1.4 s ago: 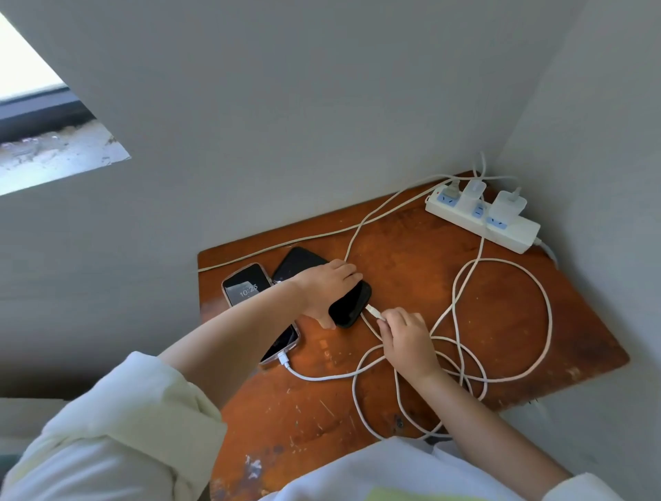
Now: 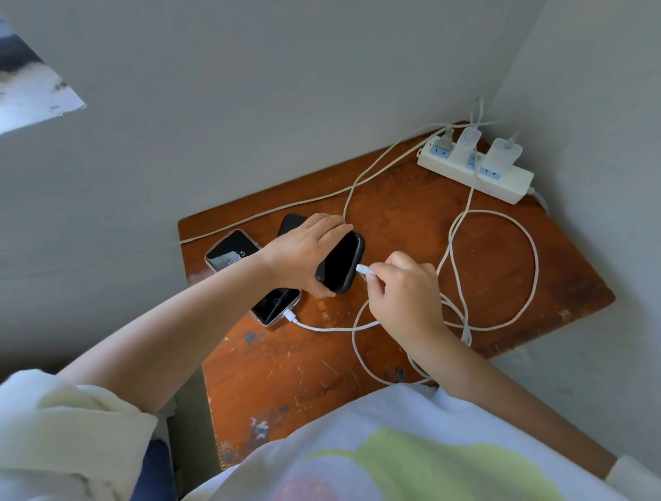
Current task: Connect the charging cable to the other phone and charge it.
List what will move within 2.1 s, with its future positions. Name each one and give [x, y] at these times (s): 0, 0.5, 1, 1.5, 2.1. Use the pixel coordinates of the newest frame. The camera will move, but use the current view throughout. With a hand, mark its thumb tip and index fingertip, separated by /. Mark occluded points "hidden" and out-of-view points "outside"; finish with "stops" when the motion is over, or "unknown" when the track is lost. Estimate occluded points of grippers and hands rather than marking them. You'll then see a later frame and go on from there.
black smartphone: [322, 253] [323, 253] [310, 252] [306, 230] [305, 230]
white charging cable: [390, 285] [388, 287] [373, 314] [363, 296] [363, 296]
left hand: [335, 290]/[346, 226] [337, 288]/[350, 224] [314, 291]/[350, 241] [320, 256]/[344, 222] [346, 304]/[326, 272]
right hand: [370, 280]/[372, 273] [367, 279]/[369, 277] [367, 290]/[368, 286] [356, 293]/[365, 263] [378, 280]/[378, 256]

